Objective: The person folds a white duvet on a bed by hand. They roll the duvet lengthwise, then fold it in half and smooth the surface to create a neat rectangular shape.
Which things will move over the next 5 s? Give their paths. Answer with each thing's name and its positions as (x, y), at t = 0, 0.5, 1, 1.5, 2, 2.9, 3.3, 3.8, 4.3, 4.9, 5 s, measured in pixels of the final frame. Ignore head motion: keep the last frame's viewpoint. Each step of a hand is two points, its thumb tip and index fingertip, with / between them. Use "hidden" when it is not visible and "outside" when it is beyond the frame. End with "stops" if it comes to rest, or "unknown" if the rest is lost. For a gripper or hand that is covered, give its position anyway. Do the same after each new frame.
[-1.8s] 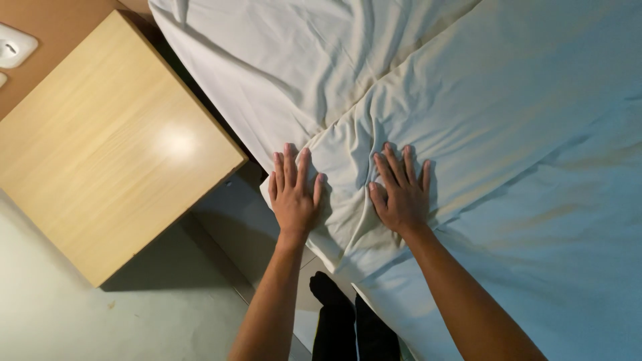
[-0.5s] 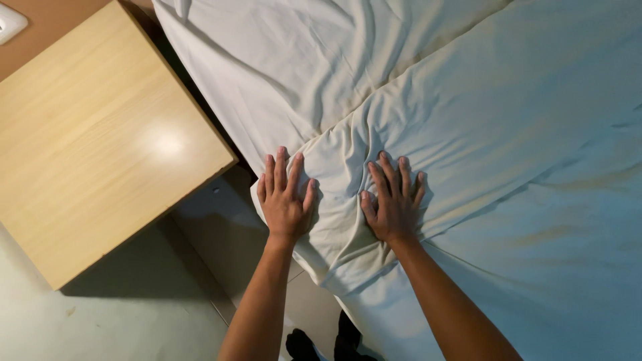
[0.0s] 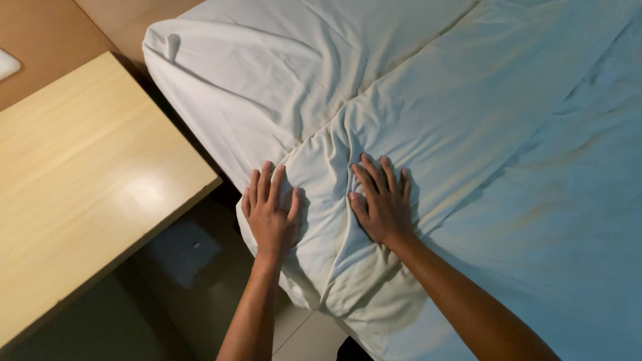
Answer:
white duvet: (497, 180) (509, 217) (543, 268) (547, 253) (557, 251) (530, 255) (487, 253) (464, 246) (466, 261) (470, 247) (475, 235)
left hand: (298, 192)/(282, 167) (296, 202)/(279, 179) (372, 300)/(370, 274) (408, 258)/(394, 228) (403, 255)/(408, 232) (355, 295)/(358, 269) (323, 303)/(318, 279) (326, 311)/(326, 296) (332, 319)/(338, 311) (333, 290)/(317, 267) (337, 261)/(319, 236)
right hand: (353, 196)/(356, 166) (350, 206)/(356, 172) (371, 280)/(360, 237) (430, 238)/(422, 202) (403, 220)/(393, 196) (385, 261)/(356, 234) (383, 283)/(340, 256) (381, 286)/(330, 254) (352, 298)/(323, 274) (353, 251)/(358, 203) (357, 243)/(364, 198)

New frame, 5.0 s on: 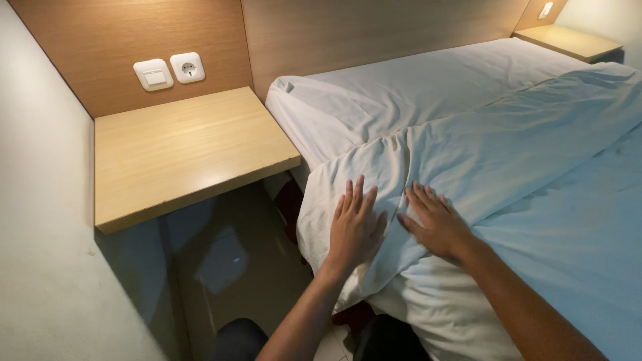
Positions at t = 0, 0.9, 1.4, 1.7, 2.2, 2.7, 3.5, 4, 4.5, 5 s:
white duvet: (507, 201) (520, 189) (527, 178) (523, 172) (518, 165) (520, 159) (507, 166) stops
left hand: (385, 216)/(374, 188) (376, 193)/(365, 169) (389, 175)/(372, 154) (397, 151)/(380, 137) (374, 145)/(376, 140) (367, 142)/(361, 136) (358, 151)/(357, 152) (363, 152)/(361, 152) (342, 149)/(339, 150) (347, 167)/(335, 157)
right hand: (402, 219)/(410, 188) (397, 194)/(405, 171) (394, 174)/(404, 149) (390, 177)/(401, 150) (390, 172)/(404, 145) (391, 171)/(402, 146) (393, 173)/(394, 150) (392, 174)/(393, 152) stops

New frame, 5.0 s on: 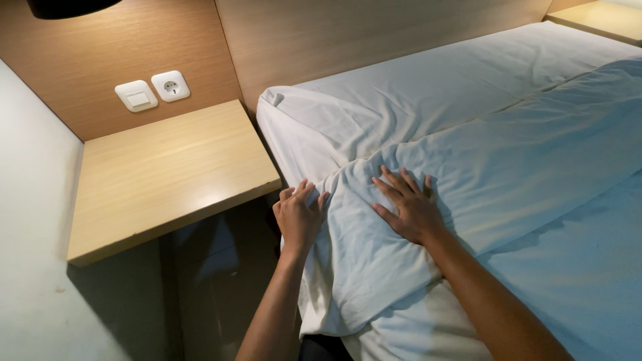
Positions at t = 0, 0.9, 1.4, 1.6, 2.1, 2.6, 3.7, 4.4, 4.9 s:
white duvet: (507, 201) (495, 205) (490, 207) (489, 206) (478, 207) (473, 214) (474, 221) (491, 236) (484, 245)
left hand: (326, 196)/(313, 186) (310, 197)/(308, 193) (296, 188)/(294, 186) (292, 191)/(291, 192) (291, 206)/(288, 202) (298, 218)/(286, 209) (327, 240)/(320, 214) (314, 253)/(296, 233) (344, 313)/(323, 266)
right hand: (374, 207)/(376, 179) (342, 213)/(341, 183) (341, 215)/(341, 185) (340, 214)/(340, 184) (341, 214)/(342, 183) (341, 215)/(340, 185) (342, 216)/(343, 185) (336, 255)/(337, 217) (335, 253)/(336, 216)

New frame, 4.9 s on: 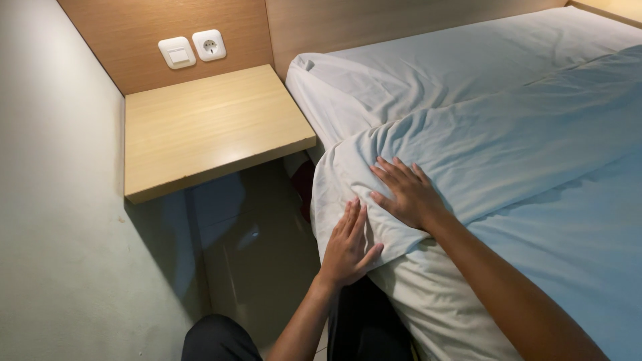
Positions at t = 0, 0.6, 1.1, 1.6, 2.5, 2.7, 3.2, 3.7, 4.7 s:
white duvet: (512, 186) (514, 199) (502, 201) (507, 202) (489, 178) (480, 174) (472, 168) stops
left hand: (381, 246)/(363, 206) (360, 218)/(362, 205) (365, 254)/(360, 213) (353, 248)/(354, 220) (331, 178)/(323, 162) (321, 172)/(306, 159) (318, 175)/(314, 160) (315, 168)/(307, 152) (326, 164)/(318, 156)
right hand: (373, 196)/(373, 166) (373, 252)/(367, 200) (393, 266)/(365, 212) (370, 243)/(354, 215) (339, 191)/(336, 154) (337, 190)/(333, 148) stops

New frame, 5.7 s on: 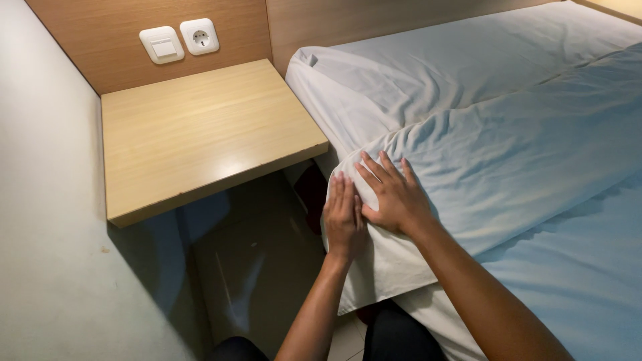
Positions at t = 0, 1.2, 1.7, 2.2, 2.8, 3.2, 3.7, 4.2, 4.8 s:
white duvet: (522, 191) (557, 218) (562, 222) (578, 220) (584, 195) (581, 176) (579, 165) (585, 165) (589, 164)
left hand: (355, 198)/(348, 178) (377, 257)/(361, 228) (370, 249)/(350, 227) (397, 205)/(380, 178) (404, 171)/(382, 144) (412, 143)/(396, 131) (403, 137)/(397, 137) (394, 134)/(387, 130) (396, 141)/(390, 139)
right hand: (363, 206)/(358, 163) (384, 250)/(370, 207) (382, 252)/(370, 210) (402, 220)/(398, 180) (419, 193)/(425, 158) (415, 190)/(426, 154) (420, 154)/(427, 127) (420, 154)/(426, 129) (421, 161)/(417, 135)

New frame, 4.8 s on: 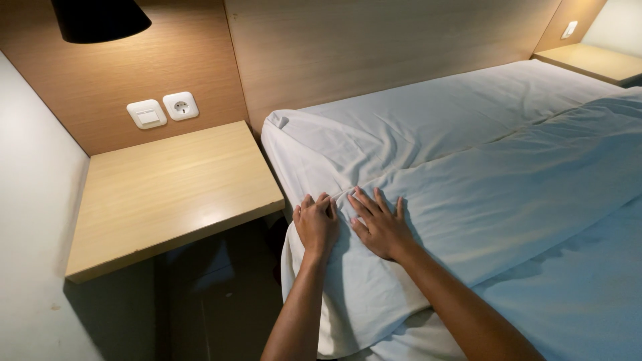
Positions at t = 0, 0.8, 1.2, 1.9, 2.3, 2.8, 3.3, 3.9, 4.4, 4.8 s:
white duvet: (507, 226) (503, 227) (486, 229) (481, 226) (488, 227) (518, 244) (556, 271) (554, 282) (553, 279) (555, 287)
left hand: (333, 201)/(330, 199) (311, 205)/(310, 200) (305, 203)/(302, 199) (307, 204)/(304, 200) (354, 212)/(341, 197) (350, 218)/(341, 198) (349, 242)/(346, 219) (366, 297)/(358, 261) (360, 292)/(354, 259) (364, 298)/(353, 258)
right hand: (353, 221)/(352, 195) (351, 220)/(351, 196) (349, 224)/(343, 195) (348, 222)/(343, 198) (353, 221)/(353, 193) (415, 231)/(420, 206) (351, 300)/(354, 255) (399, 273)/(400, 239) (394, 272)/(402, 236) (379, 332)/(388, 265)

